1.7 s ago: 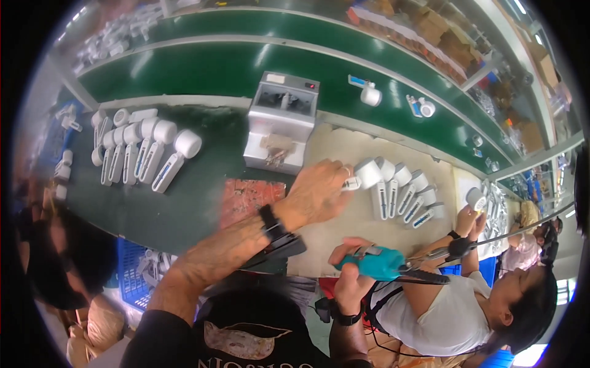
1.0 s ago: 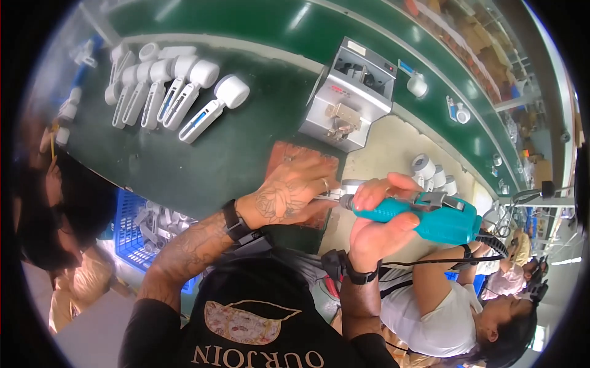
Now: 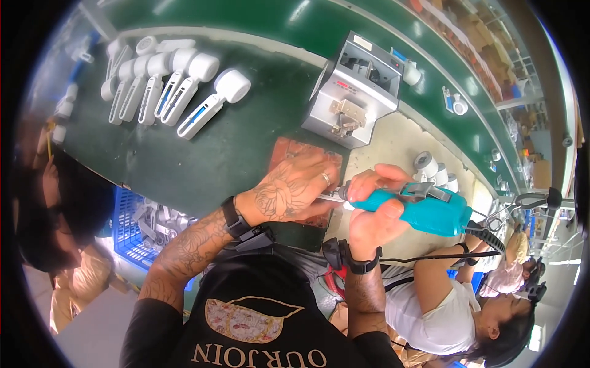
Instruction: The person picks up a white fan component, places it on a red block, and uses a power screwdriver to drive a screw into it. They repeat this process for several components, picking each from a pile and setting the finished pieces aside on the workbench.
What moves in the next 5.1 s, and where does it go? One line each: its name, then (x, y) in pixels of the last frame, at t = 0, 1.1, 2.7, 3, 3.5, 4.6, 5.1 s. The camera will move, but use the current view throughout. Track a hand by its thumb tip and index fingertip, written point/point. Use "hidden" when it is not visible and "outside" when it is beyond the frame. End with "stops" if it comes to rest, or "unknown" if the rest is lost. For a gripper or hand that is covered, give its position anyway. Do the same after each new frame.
teal power screwdriver: (412, 208) (414, 210) (419, 150) (411, 161) (404, 157) (418, 180) (402, 182)
white handheld fan: (332, 196) (330, 200) (335, 180) (332, 182) stops
left hand: (328, 202)/(330, 183) (326, 208)/(320, 192) (328, 192)/(334, 165) (326, 192)/(329, 168) (327, 191)/(335, 161) (323, 185)/(335, 163) (323, 186)/(335, 164)
right hand: (398, 211)/(380, 162) (392, 216)/(379, 166) (395, 127)/(379, 120) (393, 152)/(378, 137) (388, 148)/(369, 150) (401, 169)/(384, 150) (382, 174)/(370, 167)

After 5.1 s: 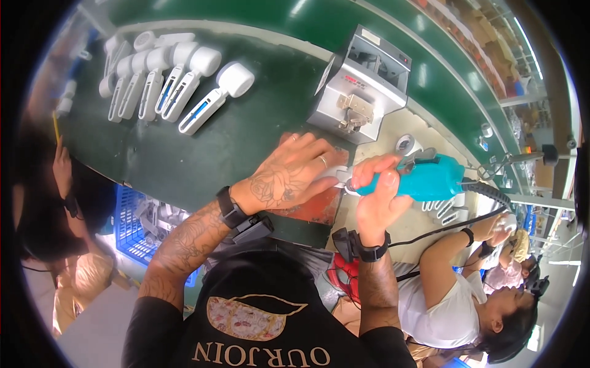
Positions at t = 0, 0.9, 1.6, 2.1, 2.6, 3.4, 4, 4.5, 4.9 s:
teal power screwdriver: (410, 180) (411, 263) (414, 268) (399, 279) (429, 241) (411, 102) (417, 152) (409, 146) (419, 97)
white handheld fan: (336, 176) (227, 107) (169, 69) (173, 81) stops
white handheld fan: (406, 147) (406, 147) (406, 147) (409, 167) (361, 192) (334, 171) stops
white handheld fan: (217, 97) (208, 86) (148, 59) (156, 73) stops
left hand: (328, 183)/(340, 160) (251, 120)/(248, 78) (190, 62)/(179, 38) (407, 176)/(395, 158) (343, 188)/(346, 170) (332, 185)/(344, 160) (330, 185)/(341, 158) (332, 183)/(337, 161) (331, 184)/(342, 160)
right hand: (390, 173)/(377, 164) (406, 273)/(386, 238) (396, 278)/(390, 239) (378, 300)/(373, 248) (426, 251)/(403, 203) (395, 93)/(378, 91) (402, 141)/(386, 129) (397, 138)/(377, 138) (399, 80)/(384, 80)

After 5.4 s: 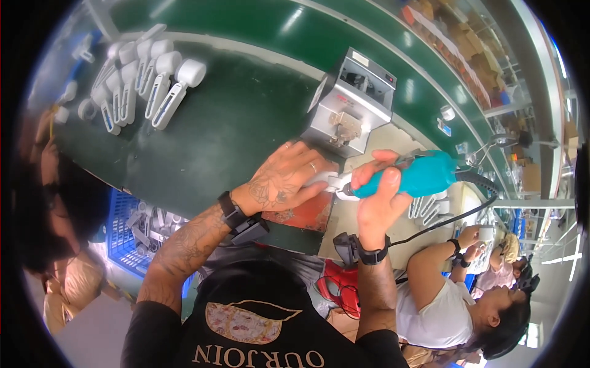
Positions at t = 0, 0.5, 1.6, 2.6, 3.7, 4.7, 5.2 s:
teal power screwdriver: (406, 177) (394, 180) (410, 281) (427, 218) (402, 167) (407, 139) (395, 129)
white handheld fan: (333, 181) (328, 180) (189, 98) stops
white handheld fan: (411, 185) (411, 185) (411, 185) (336, 200) (331, 188) (332, 188) (327, 188)
left hand: (321, 187)/(331, 168) (318, 188)/(330, 167) (385, 200)/(375, 186) (322, 204)/(329, 189) (325, 199)/(331, 172) (325, 199)/(333, 170) (321, 194)/(328, 171)
right hand: (393, 167)/(376, 153) (376, 173)/(362, 169) (390, 292)/(385, 257) (421, 214)/(406, 192) (390, 159)/(373, 149) (391, 125)/(376, 122) (379, 116)/(364, 117)

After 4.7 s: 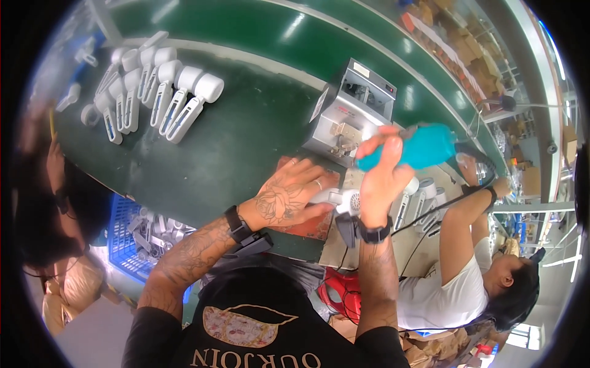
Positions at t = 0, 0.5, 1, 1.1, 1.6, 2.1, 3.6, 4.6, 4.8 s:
teal power screwdriver: (407, 150) (395, 140) (402, 197) (396, 198) (388, 197) (409, 271) (421, 224) (403, 201) (404, 201)
white handheld fan: (334, 198) (329, 197) (332, 197) (330, 197) (327, 196) (287, 178) (219, 124) stops
white handheld fan: (407, 199) (407, 199) (407, 199) (407, 199) (407, 199) (407, 199) (337, 208) (332, 210) (331, 210)
left hand: (327, 208)/(335, 179) (323, 203)/(330, 180) (322, 206)/(332, 182) (321, 207)/(333, 181) (321, 205)/(333, 182) (281, 193)/(274, 177) (323, 216)/(330, 197) (327, 214)/(324, 199) (326, 215)/(322, 202)
right hand: (392, 136)/(377, 133) (380, 128)/(366, 128) (390, 193)/(375, 178) (385, 194)/(369, 181) (367, 196)/(360, 188) (418, 286)/(389, 254) (417, 227)/(392, 191) (392, 201)/(371, 171) (391, 203)/(371, 172)

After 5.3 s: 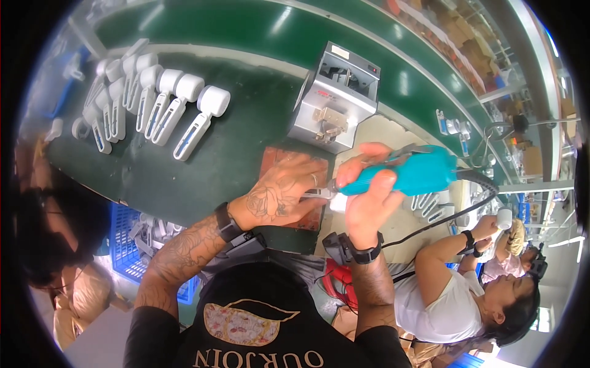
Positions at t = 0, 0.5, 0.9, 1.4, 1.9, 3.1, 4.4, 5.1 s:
teal power screwdriver: (400, 173) (381, 104) (396, 158) (381, 156) (396, 132) (392, 180) (409, 256) (393, 258)
white handheld fan: (324, 194) (311, 189) (321, 187) (316, 187) (320, 184) (321, 184) (73, 151) (80, 143)
left hand: (318, 201)/(323, 178) (317, 202)/(320, 177) (316, 198)/(324, 167) (316, 198)/(320, 174) (314, 193)/(322, 165) (310, 193)/(319, 173) (81, 154)/(71, 157) (382, 185)/(374, 167)
right hand: (389, 174)/(362, 147) (364, 91)/(352, 92) (376, 144)/(362, 137) (364, 149)/(350, 153) (376, 117)/(362, 113) (374, 174)/(359, 159) (417, 260)/(394, 234) (378, 276)/(370, 226)

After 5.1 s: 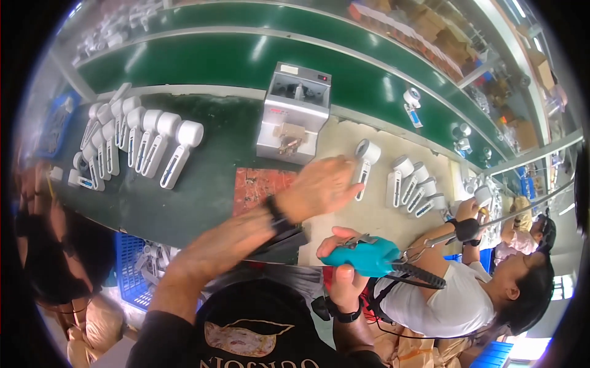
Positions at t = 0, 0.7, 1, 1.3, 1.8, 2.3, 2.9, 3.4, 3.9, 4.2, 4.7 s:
teal power screwdriver: (363, 257) (380, 227) (355, 190) (338, 184) (338, 183) (340, 183) (356, 145) (319, 110) (337, 154) (329, 155) (334, 139)
white handheld fan: (364, 167) (304, 202) (290, 207) (288, 210) (290, 210) (286, 211) (294, 197) (291, 197) stops
left hand: (352, 188)/(342, 172) (298, 208)/(300, 194) (285, 215)/(287, 197) (286, 217)/(286, 197) (286, 215)/(280, 198) (287, 219)/(277, 206) (285, 201)/(289, 180) unknown
right hand: (344, 276)/(339, 229) (373, 239)/(357, 204) (352, 193)/(325, 165) (332, 186)/(313, 161) (324, 189)/(309, 161) (325, 189)/(307, 162) (352, 137)/(323, 130) (300, 105)/(294, 107) (319, 149)/(310, 142) (308, 153)/(302, 153) (317, 132)/(307, 132)

